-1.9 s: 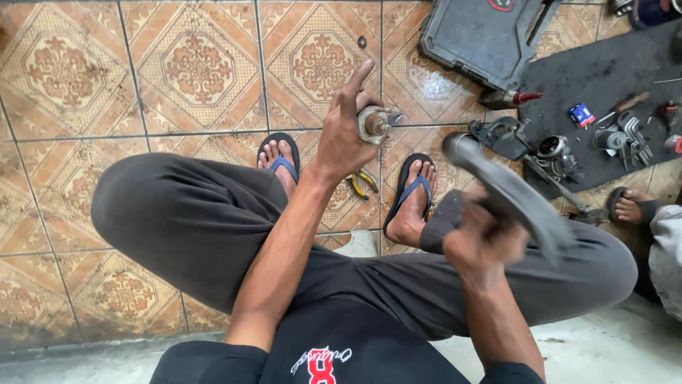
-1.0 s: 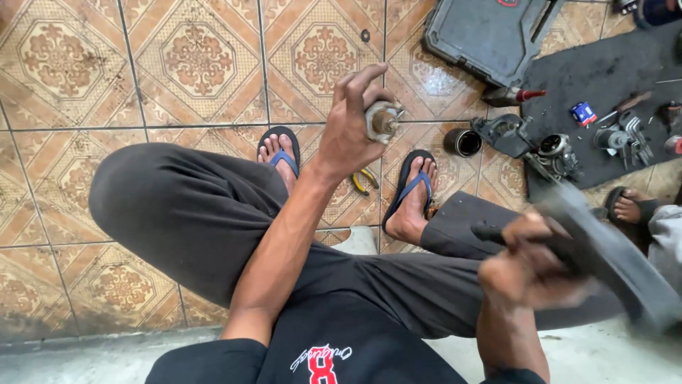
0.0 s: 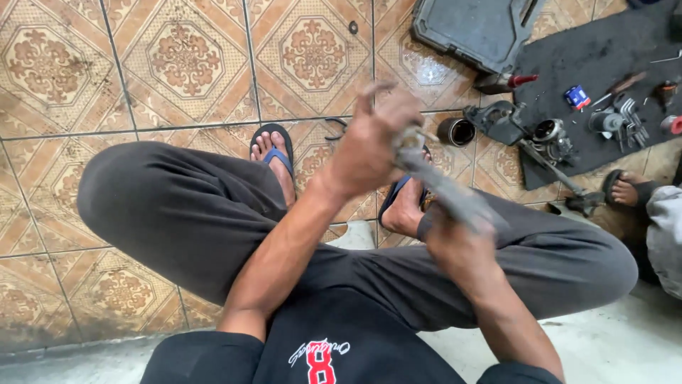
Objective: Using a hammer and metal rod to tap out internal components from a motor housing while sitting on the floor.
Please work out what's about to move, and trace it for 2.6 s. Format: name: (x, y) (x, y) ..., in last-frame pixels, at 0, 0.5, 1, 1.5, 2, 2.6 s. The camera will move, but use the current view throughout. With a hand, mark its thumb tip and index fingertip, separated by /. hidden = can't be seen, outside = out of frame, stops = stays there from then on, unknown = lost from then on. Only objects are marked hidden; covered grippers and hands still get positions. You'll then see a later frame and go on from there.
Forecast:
claw hammer with black handle: (448, 195) (447, 182) (511, 155) (490, 152) (484, 159) (478, 171)
cylindrical metal motor housing: (407, 144) (383, 144) (326, 106) (333, 112) (336, 110) (362, 116)
left hand: (412, 129)/(411, 107) (402, 141)/(388, 105) (310, 76)/(317, 65) (315, 79)/(329, 72) (342, 96)/(337, 75) (396, 126)/(375, 92)
right hand: (459, 225)/(461, 217) (446, 194)/(445, 177) (495, 173)/(485, 165) (473, 175)/(466, 164) (465, 180)/(460, 166) (461, 188)/(462, 164)

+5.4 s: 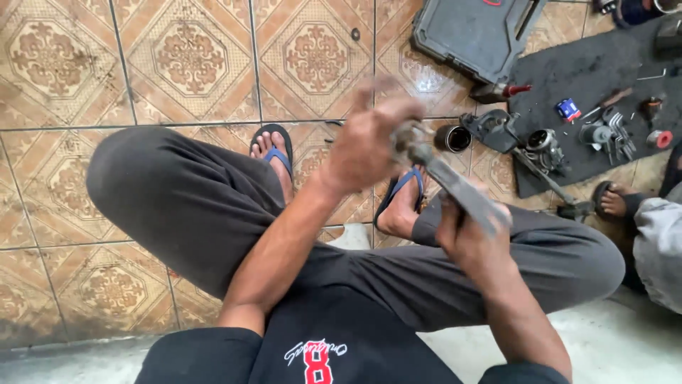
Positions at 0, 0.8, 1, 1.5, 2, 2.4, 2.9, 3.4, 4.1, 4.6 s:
claw hammer with black handle: (460, 195) (511, 179) (501, 183) (503, 179) (497, 180) (488, 177) (482, 175) (471, 173) (466, 175) (464, 173)
cylindrical metal motor housing: (409, 142) (327, 111) (319, 118) (317, 128) (313, 130) (310, 125) (320, 119) (338, 116) (349, 118) (354, 119)
left hand: (415, 135)/(401, 106) (301, 76)/(329, 58) (301, 85)/(345, 62) (298, 94)/(321, 108) (289, 99)/(333, 127) (287, 85)/(324, 115) (289, 78)/(341, 102) (293, 76)/(355, 99) (307, 84)/(368, 107) (317, 87)/(375, 111)
right hand: (459, 212)/(455, 192) (491, 193)/(482, 183) (484, 197)/(475, 185) (488, 194)/(479, 182) (481, 192)/(472, 182) (473, 191)/(465, 180) (466, 192)/(460, 179) (455, 193)/(450, 179) (450, 193)/(446, 178) (449, 192)/(444, 179)

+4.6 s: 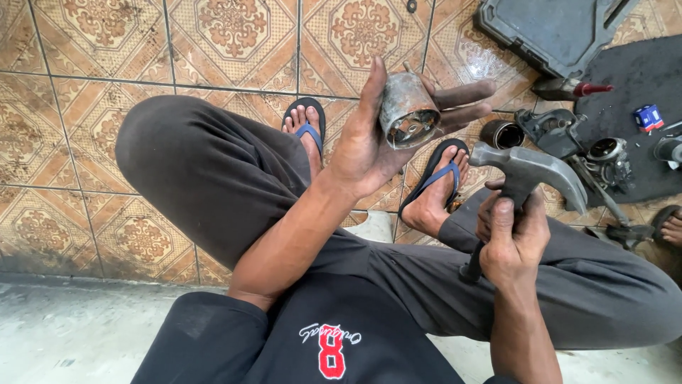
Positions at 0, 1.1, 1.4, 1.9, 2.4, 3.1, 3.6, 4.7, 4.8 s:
claw hammer with black handle: (520, 182) (510, 182) (509, 180) (507, 180) (504, 181) (495, 179) stops
cylindrical metal motor housing: (408, 110) (414, 112) (415, 113) (416, 114) (412, 109) (396, 102) (401, 104) (389, 130) (389, 131)
left hand: (371, 68)/(435, 104) (385, 76)/(463, 90) (388, 80)/(464, 88) (391, 86)/(453, 85) (370, 69)/(424, 111) (363, 72)/(428, 85) (370, 71)/(419, 87) (377, 97)/(413, 135) (378, 102)/(414, 137)
right hand: (499, 201)/(495, 185) (491, 201)/(488, 185) (489, 200)/(486, 184) (488, 202)/(485, 185) (485, 203)/(484, 184) (472, 207)/(471, 187) (469, 207)/(470, 192) stops

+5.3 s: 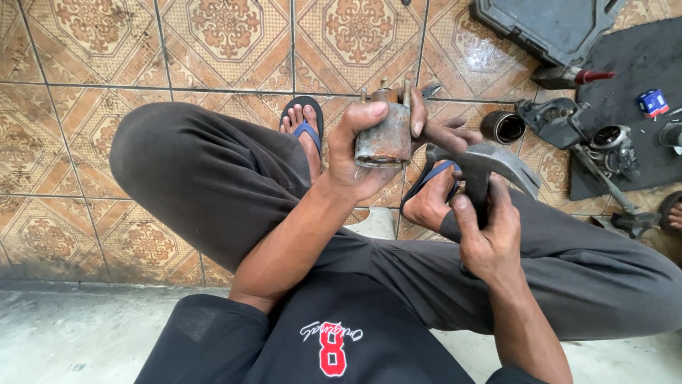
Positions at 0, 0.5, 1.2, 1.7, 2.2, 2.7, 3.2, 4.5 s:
claw hammer with black handle: (476, 171) (479, 168) (500, 90) (444, 99) (414, 114) stops
cylindrical metal motor housing: (383, 133) (386, 135) (394, 104) (361, 97) (330, 96) (359, 98) (391, 120) (400, 132)
black-handled cutting pliers: hidden hidden hidden hidden hidden (529, 73) (515, 189) (469, 192)
left hand: (376, 114)/(412, 138) (381, 115)/(413, 136) (383, 69)/(417, 85) (358, 51)/(384, 64) (318, 46)/(352, 63) (329, 60)/(361, 66) (373, 94)/(409, 93) (385, 116)/(419, 111)
right hand: (460, 204)/(464, 178) (459, 199)/(462, 172) (464, 107)/(470, 97) (414, 113)/(426, 94) (388, 102)/(397, 89) (539, 75)/(577, 82) (486, 197)/(530, 176) (453, 196)/(477, 206)

